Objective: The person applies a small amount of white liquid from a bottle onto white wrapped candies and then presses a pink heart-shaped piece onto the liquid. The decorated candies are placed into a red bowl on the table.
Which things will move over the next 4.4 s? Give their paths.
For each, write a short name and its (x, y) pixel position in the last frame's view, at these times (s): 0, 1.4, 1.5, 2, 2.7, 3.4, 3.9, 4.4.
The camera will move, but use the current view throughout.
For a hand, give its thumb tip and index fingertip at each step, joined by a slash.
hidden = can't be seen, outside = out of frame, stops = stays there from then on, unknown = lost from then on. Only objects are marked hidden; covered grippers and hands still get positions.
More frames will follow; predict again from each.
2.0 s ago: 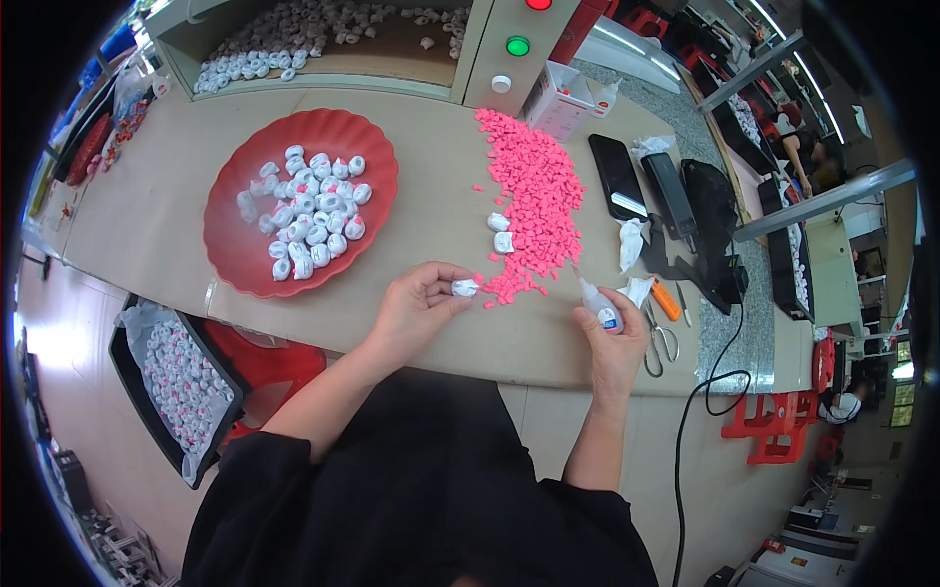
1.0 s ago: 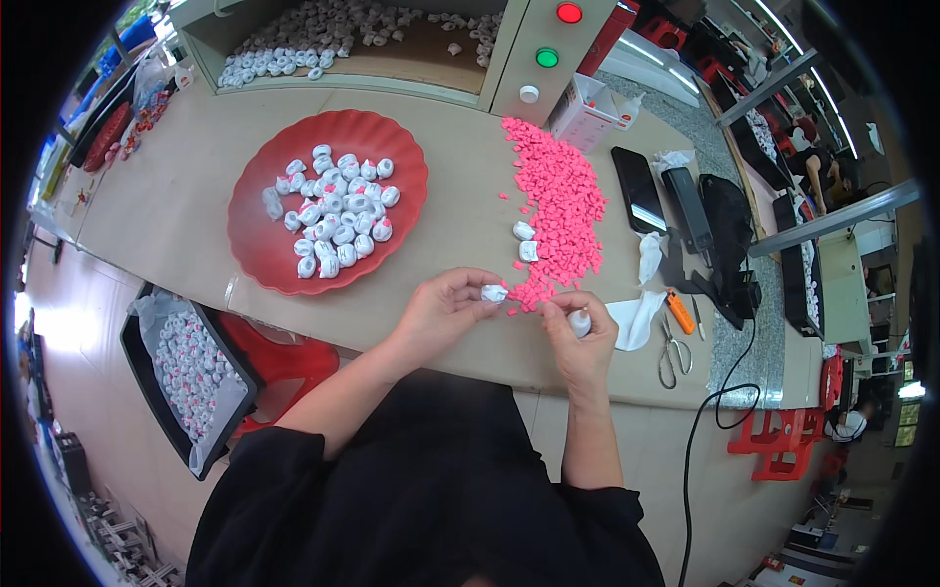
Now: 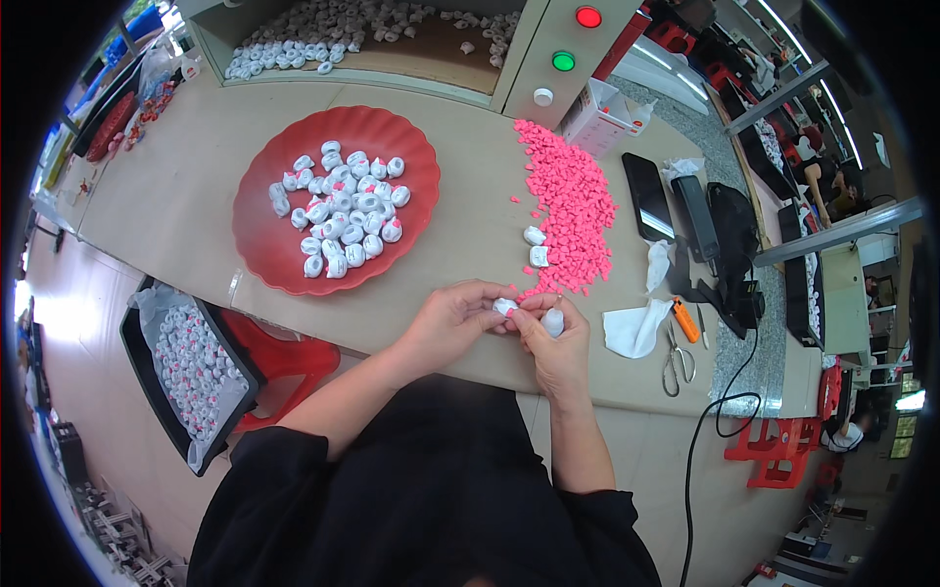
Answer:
small glue bottle: (552, 321) (549, 321) (549, 321) (543, 329) (539, 332) (596, 308) (579, 317) (558, 333)
white wrapped candy: (539, 257) (539, 257) (539, 257) (539, 257) (539, 257) (536, 259) (489, 297) (489, 298)
left hand: (501, 315)/(514, 296) (501, 295)/(509, 293) (499, 292)/(507, 293) (501, 302)/(506, 293) (487, 301)/(490, 283) (536, 270)/(546, 243) (491, 309)/(494, 284) (488, 310)/(488, 288)
right hand: (517, 313)/(522, 307) (518, 306)/(516, 301) (517, 305)/(516, 300) (512, 314)/(514, 304) (507, 317)/(516, 307) (605, 309)/(608, 285) (570, 316)/(577, 304) (545, 335)/(561, 319)

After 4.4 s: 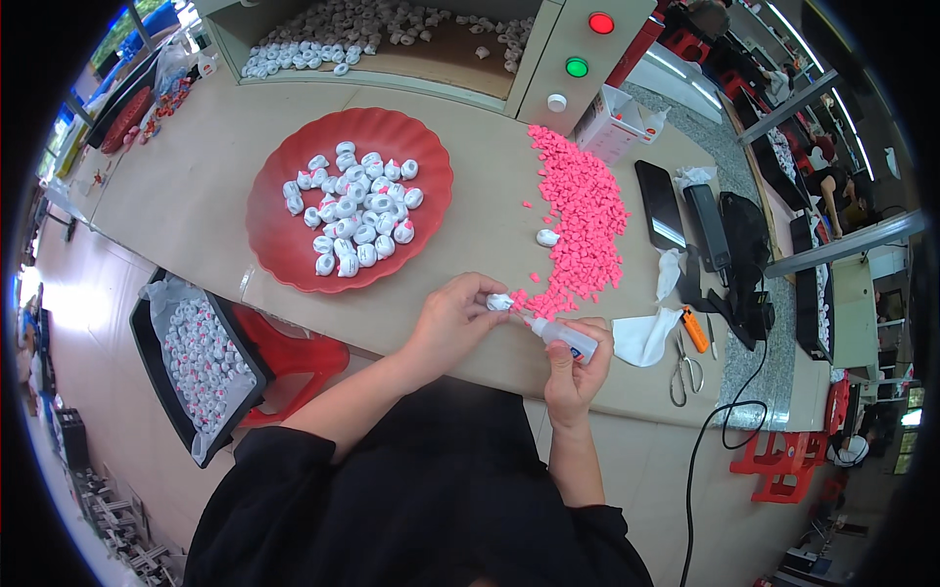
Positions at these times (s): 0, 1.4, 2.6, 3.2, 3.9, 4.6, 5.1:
small glue bottle: (567, 339) (564, 339) (566, 339) (568, 338) (627, 351) (599, 325) (578, 336)
right hand: (554, 340)/(570, 325) (546, 342)/(571, 326) (551, 339)/(569, 326) (556, 338)/(572, 326) (641, 356)/(630, 329) (584, 316)/(588, 307) (545, 321)/(548, 312)

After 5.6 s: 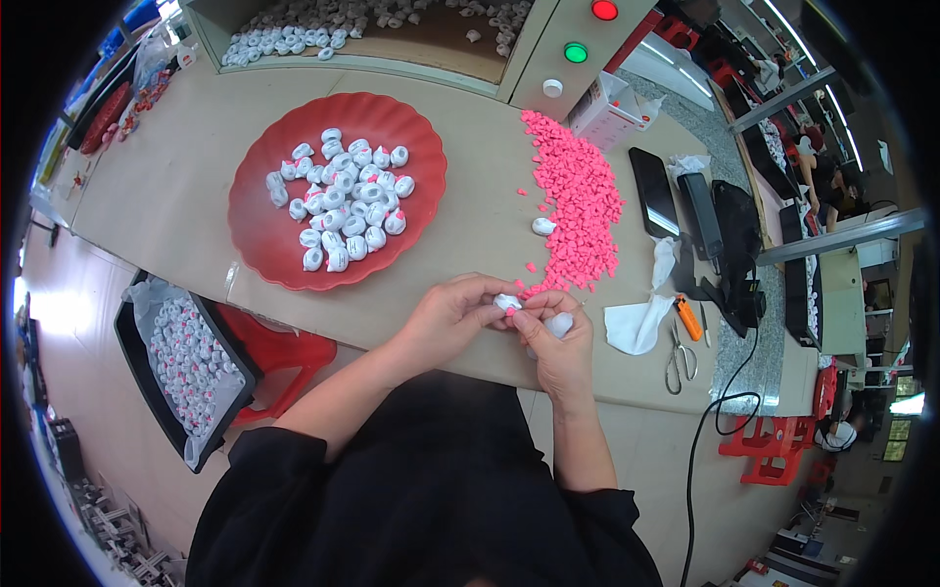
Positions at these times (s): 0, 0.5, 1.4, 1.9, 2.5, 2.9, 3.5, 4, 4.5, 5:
small glue bottle: (560, 324) (555, 323) (543, 319) (536, 334) (553, 316) (543, 324) (534, 333) (551, 330) (546, 335) (532, 345)
left hand: (499, 310)/(515, 293) (497, 311)/(511, 296) (498, 298)/(505, 288) (496, 304)/(504, 291) (499, 290)/(509, 287) (505, 302)/(515, 286) (504, 304)/(519, 285) (501, 311)/(518, 283) stops
right hand: (519, 314)/(528, 303) (516, 311)/(521, 299) (508, 306)/(508, 298) (508, 316)/(511, 306) (521, 300)/(519, 293) (513, 306)/(514, 297) stops

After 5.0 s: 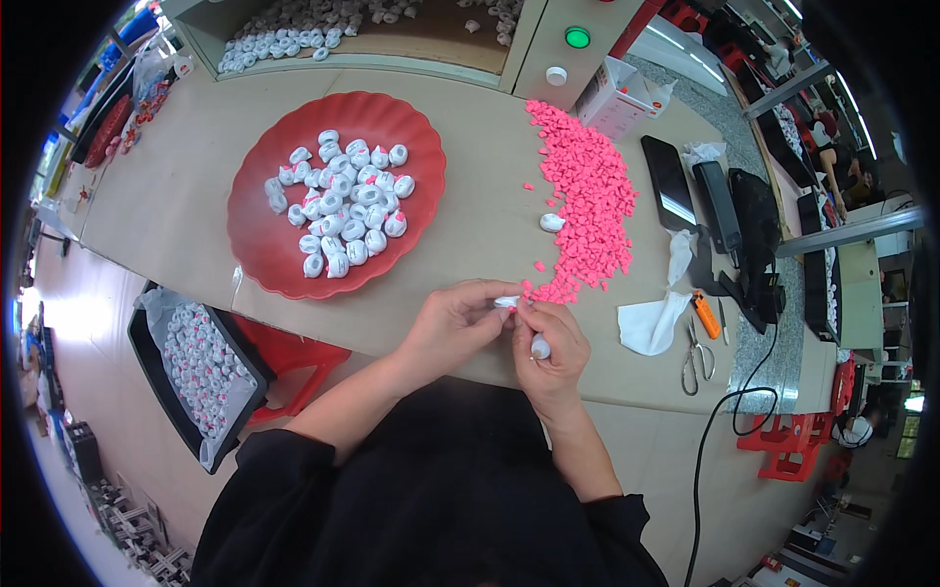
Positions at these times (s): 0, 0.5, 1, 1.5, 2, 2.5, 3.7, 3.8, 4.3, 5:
small glue bottle: (540, 348) (561, 327) (608, 317) (615, 316) (609, 315) (582, 342) stops
white wrapped candy: (552, 223) (552, 223) (552, 223) (547, 214) (504, 293) stops
pink heart piece: (513, 310) (521, 284) hidden hidden hidden hidden hidden hidden hidden hidden
left hand: (505, 312)/(521, 290) (501, 278)/(517, 291) (382, 209)/(382, 177) (558, 229)/(544, 212) (508, 301)/(516, 277) (509, 310)/(514, 285) stops
right hand: (517, 321)/(523, 304) (554, 301)/(555, 278) (604, 318)/(606, 291) (615, 319)/(621, 303) (620, 316)/(613, 301) (571, 346)/(588, 326) (564, 342)/(582, 325) (564, 341)/(582, 324) (552, 342)/(582, 328) (562, 340)/(584, 325)

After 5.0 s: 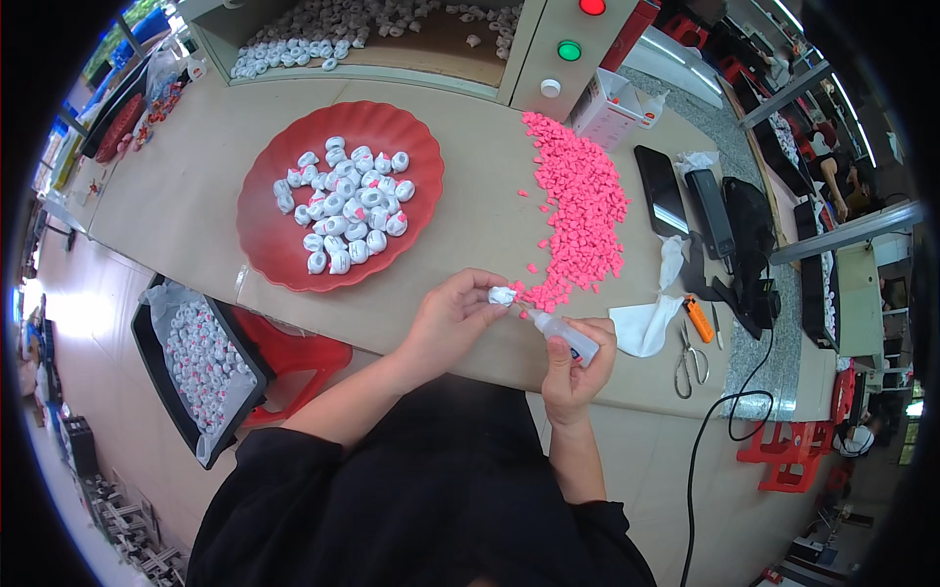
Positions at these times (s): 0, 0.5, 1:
small glue bottle: (567, 338) (567, 338) (609, 320)
right hand: (553, 338)/(574, 324) (550, 339)/(574, 326) (612, 325)/(617, 311)

